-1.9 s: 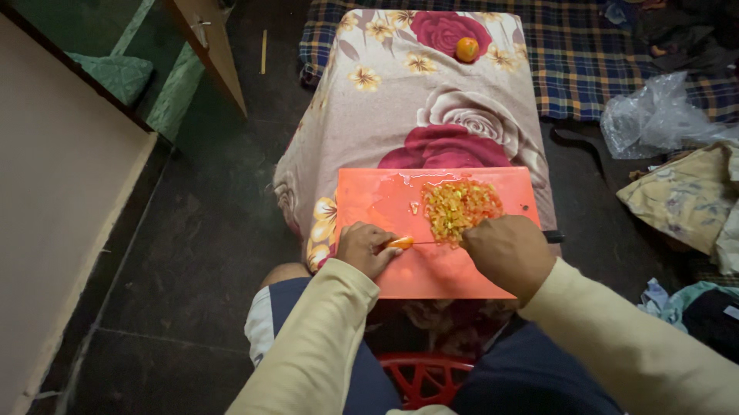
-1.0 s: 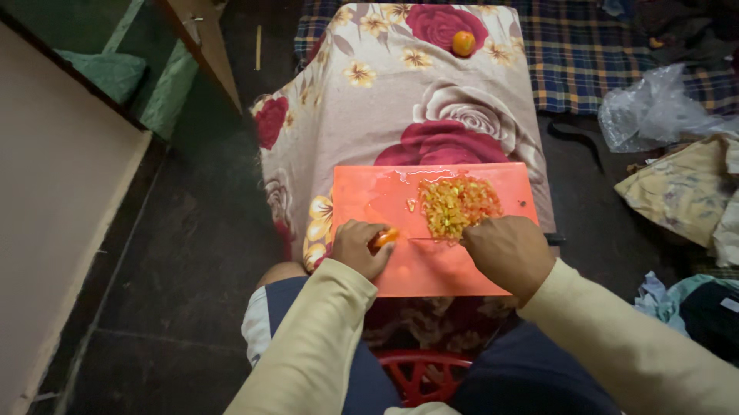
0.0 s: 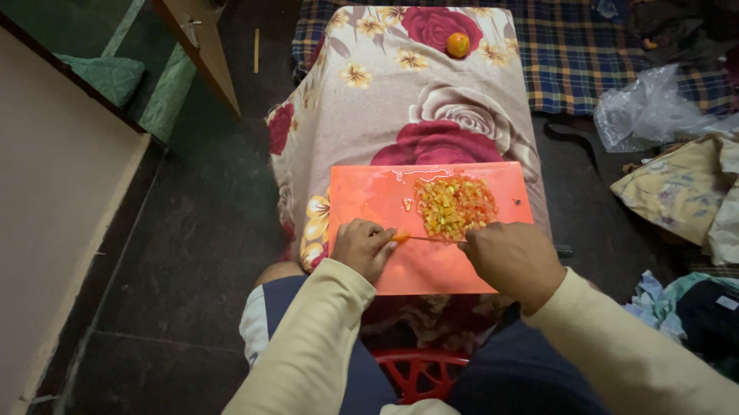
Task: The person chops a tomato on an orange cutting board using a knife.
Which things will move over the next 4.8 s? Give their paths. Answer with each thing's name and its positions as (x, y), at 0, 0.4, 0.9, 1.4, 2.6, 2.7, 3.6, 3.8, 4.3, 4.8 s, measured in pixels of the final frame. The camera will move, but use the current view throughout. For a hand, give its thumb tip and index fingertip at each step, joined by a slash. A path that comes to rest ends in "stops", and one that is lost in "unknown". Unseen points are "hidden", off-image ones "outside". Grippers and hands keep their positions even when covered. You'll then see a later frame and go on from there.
black-handled knife: (457, 241) (448, 241) (441, 237) (449, 237) (445, 237) (445, 237) (459, 240) (468, 242) (457, 246) (447, 233)
thin tomato strip: hidden hidden hidden hidden hidden hidden hidden hidden (410, 230) (403, 210)
left hand: (396, 246)/(397, 230) (396, 244)/(395, 228) (397, 244)/(396, 229) (395, 242)/(396, 229) (393, 246)/(394, 232) (393, 244)/(394, 231) (394, 245)/(393, 238) (393, 248)/(393, 236) (389, 249)/(389, 242) (397, 254)/(387, 249)
right hand: (464, 249)/(481, 253) (465, 248)/(470, 252) (458, 243)/(459, 245) (474, 243)/(471, 246) (469, 243)/(466, 242) (469, 243)/(466, 243) (482, 246)/(480, 247) (490, 250)/(489, 250) (471, 255)/(475, 254) (452, 242)/(462, 240)

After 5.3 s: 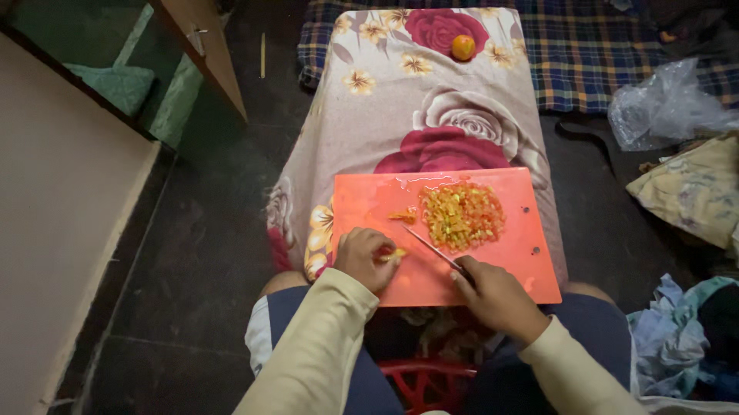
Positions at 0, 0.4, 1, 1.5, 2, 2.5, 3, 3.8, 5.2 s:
black-handled knife: (448, 261) (431, 258) (423, 253) (423, 251) (419, 249) (427, 247) (428, 249) (416, 245) (415, 245)
tomato wedge: (394, 254) (393, 241) (396, 238) stops
left hand: (403, 257)/(393, 247) (393, 246)/(389, 237) (390, 243)/(391, 237) (390, 244)/(387, 236) (392, 245)/(390, 239) (393, 244)/(391, 238) (391, 244)/(389, 236) (394, 245)/(391, 238) (394, 243)/(396, 231)
right hand: (454, 276)/(458, 271) (442, 286)/(439, 258) (438, 302)/(431, 252) (439, 287)/(429, 248) (439, 292)/(425, 249) (441, 285)/(433, 247) (436, 289)/(433, 246) (424, 284)/(420, 245) (416, 299)/(419, 246)

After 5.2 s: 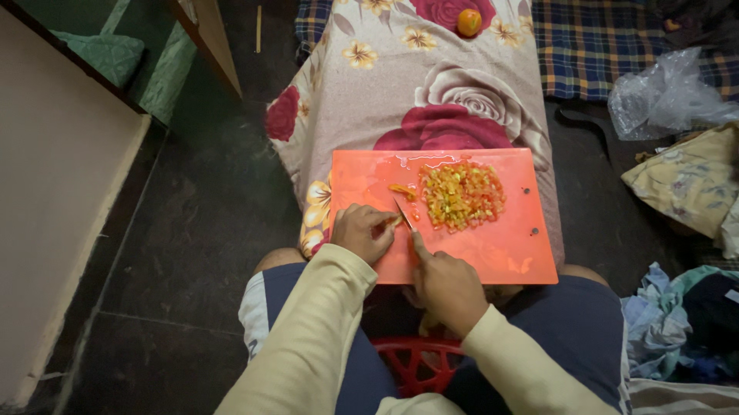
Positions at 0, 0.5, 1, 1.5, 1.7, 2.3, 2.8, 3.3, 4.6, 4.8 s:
black-handled knife: (413, 231) (413, 234) (409, 232) (424, 230) (430, 230) (431, 222) (423, 213) (423, 213) (414, 229) (415, 230)
thin tomato strip: (402, 191) (402, 191) (402, 191) (402, 191) (402, 191) (402, 191) (391, 188) stops
right hand: (412, 284)/(418, 232) (421, 279)/(422, 236) (424, 274)/(415, 232) (436, 275)/(432, 231) (442, 276)/(439, 233) (438, 267)/(437, 222) (429, 255)/(430, 212) (431, 249)/(429, 211) (425, 271)/(420, 229) (410, 285)/(422, 231)

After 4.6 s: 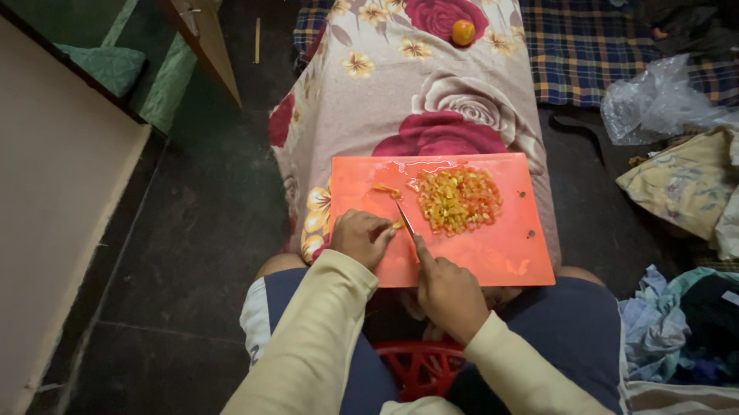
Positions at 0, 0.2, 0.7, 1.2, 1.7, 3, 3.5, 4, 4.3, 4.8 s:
right hand: (425, 274)/(420, 233) (410, 289)/(421, 235) (421, 280)/(416, 231) (416, 289)/(420, 239) (435, 276)/(428, 233) (416, 284)/(417, 234) (412, 294)/(416, 235) (428, 294)/(424, 245) (423, 292)/(421, 243) (429, 301)/(421, 243)

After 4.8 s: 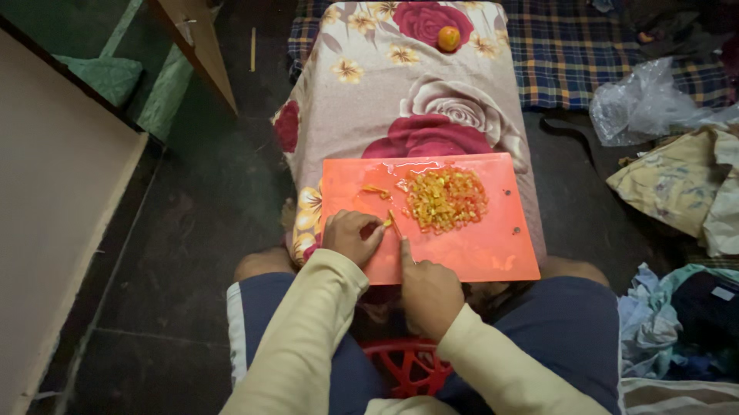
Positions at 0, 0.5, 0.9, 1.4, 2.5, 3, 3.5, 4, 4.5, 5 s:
black-handled knife: (402, 237) (418, 236) (403, 237) (403, 237) (404, 231) (400, 233) (397, 229) (397, 232) (406, 225) (407, 229)
right hand: (420, 297)/(411, 241) (429, 281)/(426, 237) (404, 288)/(407, 233) (418, 281)/(409, 238) (418, 273)/(411, 233) (414, 275)/(407, 234) (411, 272)/(403, 231) (414, 277)/(401, 233) (420, 270)/(411, 225) (415, 266)/(413, 228)

